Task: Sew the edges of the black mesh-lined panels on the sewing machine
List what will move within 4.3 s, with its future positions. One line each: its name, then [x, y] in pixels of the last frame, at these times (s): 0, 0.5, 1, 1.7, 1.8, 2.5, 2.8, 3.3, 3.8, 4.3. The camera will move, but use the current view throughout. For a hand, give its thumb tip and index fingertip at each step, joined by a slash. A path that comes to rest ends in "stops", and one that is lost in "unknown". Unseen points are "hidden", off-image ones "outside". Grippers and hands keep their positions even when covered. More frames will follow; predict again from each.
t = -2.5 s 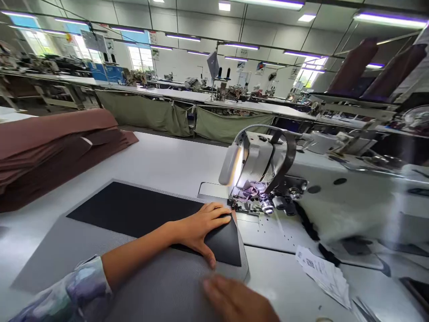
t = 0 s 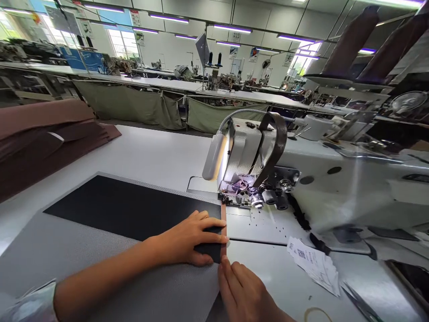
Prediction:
black and grey mesh-lined panel: [131, 240] [133, 249] [127, 249] [145, 214] [147, 210] [145, 206] stops
left hand: [208, 263]/[229, 243] [211, 273]/[223, 248] [209, 267]/[223, 246] [212, 229]/[220, 218] [213, 221]/[218, 214] [217, 225]/[227, 220] [219, 227]/[230, 222] [220, 221]/[221, 205] [213, 226]/[216, 238] [218, 223]/[214, 231]

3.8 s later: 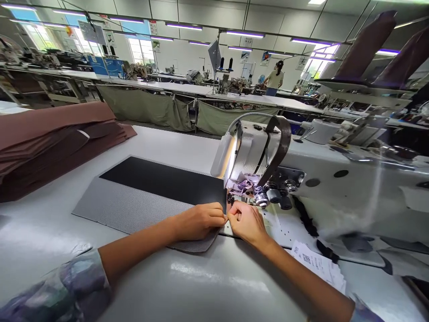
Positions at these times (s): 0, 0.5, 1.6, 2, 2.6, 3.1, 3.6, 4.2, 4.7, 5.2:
black and grey mesh-lined panel: [158, 198] [157, 199] [162, 183] [143, 240] [147, 241] [148, 232] [140, 230] [141, 231] [146, 220] [154, 198]
left hand: [219, 223]/[222, 234] [223, 220]/[220, 227] [225, 206]/[221, 211] [224, 224]/[231, 216] [223, 223]/[230, 213] [223, 216]/[231, 208] [227, 232]/[236, 229] [225, 241]/[235, 234] [228, 241]/[232, 228] [227, 216]/[228, 212]
right hand: [234, 215]/[232, 218] [234, 218]/[232, 223] [237, 227]/[228, 214] [233, 228]/[228, 216] [236, 235]/[230, 240] [235, 228]/[227, 227] [242, 244]/[229, 229] [245, 251]/[230, 235] [243, 238]/[228, 225] [237, 217]/[227, 207]

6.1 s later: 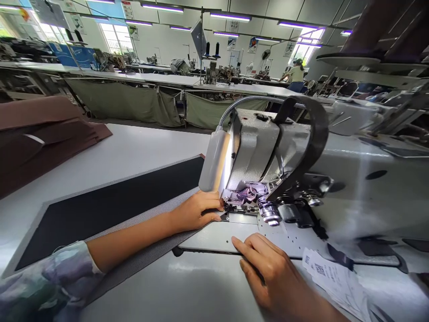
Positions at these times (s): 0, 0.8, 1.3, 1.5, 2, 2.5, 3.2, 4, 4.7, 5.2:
black and grey mesh-lined panel: [131, 216] outside [174, 288] [177, 270] [180, 259] [177, 272] [177, 272] [171, 278] [174, 274] [175, 274]
small black fabric tab: hidden hidden hidden hidden hidden [296, 218] [244, 274] [228, 216] stops
left hand: [225, 219]/[224, 215] [224, 268]/[231, 231] [226, 250]/[227, 225] [226, 239]/[225, 218] [225, 234]/[225, 217] [240, 247]/[240, 231] [231, 276]/[236, 287] [216, 222]/[227, 224] [221, 232]/[229, 226] [220, 232]/[229, 226]
right hand: [249, 259]/[230, 241] outside/[225, 285] [235, 307]/[222, 266] [233, 289]/[222, 252] [305, 234]/[299, 230] [302, 228]/[292, 219] [236, 292]/[232, 259] [237, 217]/[234, 214] stops

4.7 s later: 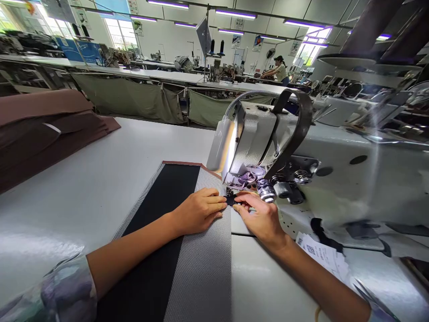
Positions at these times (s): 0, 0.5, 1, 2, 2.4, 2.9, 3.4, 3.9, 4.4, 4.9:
black and grey mesh-lined panel: [182, 241] [183, 242] [184, 236] [188, 223] [190, 228] [191, 216] [186, 254] [182, 251] [184, 246] [184, 247]
left hand: [222, 213]/[229, 209] [222, 213]/[230, 209] [224, 212]/[229, 208] [223, 212]/[229, 202] [227, 211]/[233, 209] [306, 256]/[308, 257] [259, 229]/[258, 231] [224, 213]/[226, 209] [225, 207]/[226, 203] [230, 207]/[228, 209]
right hand: [237, 203]/[235, 203] [238, 203]/[234, 203] [238, 200]/[232, 199] [232, 252]/[224, 231] [227, 262]/[223, 239] [226, 285]/[226, 274] [227, 279]/[223, 254] stops

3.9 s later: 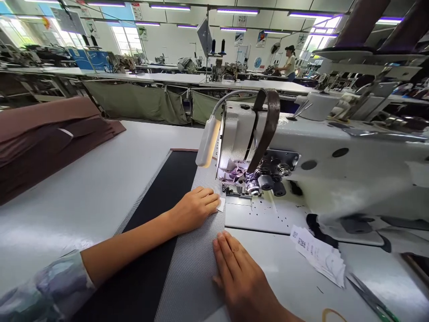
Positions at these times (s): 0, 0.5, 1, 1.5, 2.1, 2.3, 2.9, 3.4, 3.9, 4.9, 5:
black and grey mesh-lined panel: [176, 240] [177, 236] [178, 237] [182, 219] [186, 192] [188, 189] [190, 181] [191, 178] [189, 191] [187, 185] [188, 186]
small black fabric tab: [296, 188] [296, 188] [296, 188] hidden hidden hidden hidden hidden [227, 228] [223, 202] [224, 199]
white printed label: [221, 205] [222, 198] [223, 199] [217, 188] [211, 175] [211, 174] [214, 168] [213, 169] [212, 170] hidden hidden
left hand: [218, 207]/[221, 204] [219, 202]/[221, 199] [224, 202]/[222, 204] [221, 195]/[221, 195] [220, 203]/[223, 196] [219, 204]/[222, 201] [222, 204]/[222, 195] [220, 199]/[220, 192] [232, 222]/[233, 219] [218, 202]/[217, 197] [218, 199]/[216, 195]
right hand: [218, 268]/[214, 244] [218, 267]/[214, 244] [219, 267]/[214, 244] [220, 252]/[214, 232] [221, 225]/[217, 210] [223, 243]/[217, 226] [225, 238]/[216, 220] [303, 194]/[296, 189] [243, 238]/[230, 238] [227, 202]/[227, 195] [230, 197]/[228, 195]

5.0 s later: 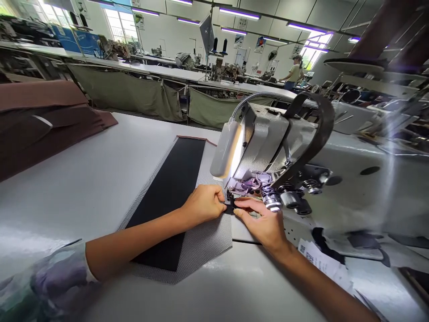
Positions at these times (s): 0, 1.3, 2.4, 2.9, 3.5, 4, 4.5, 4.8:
black and grey mesh-lined panel: [191, 192] [192, 193] [198, 174] [193, 181] [192, 182] [192, 182] [194, 177] [196, 178]
small black fabric tab: [230, 208] [231, 204] [233, 200] hidden hidden hidden hidden hidden
left hand: [223, 208]/[222, 204] [220, 213]/[229, 214] [217, 200]/[220, 199] [179, 242]/[194, 223] [180, 241]/[193, 223] [186, 248]/[192, 227] [199, 223]/[186, 226] [204, 222]/[210, 226]
right hand: [238, 207]/[235, 204] [241, 203]/[237, 203] [243, 210]/[235, 208] [216, 226]/[208, 213] [205, 223]/[198, 227] [202, 225]/[198, 227] [224, 212]/[222, 217] [226, 209]/[225, 213]

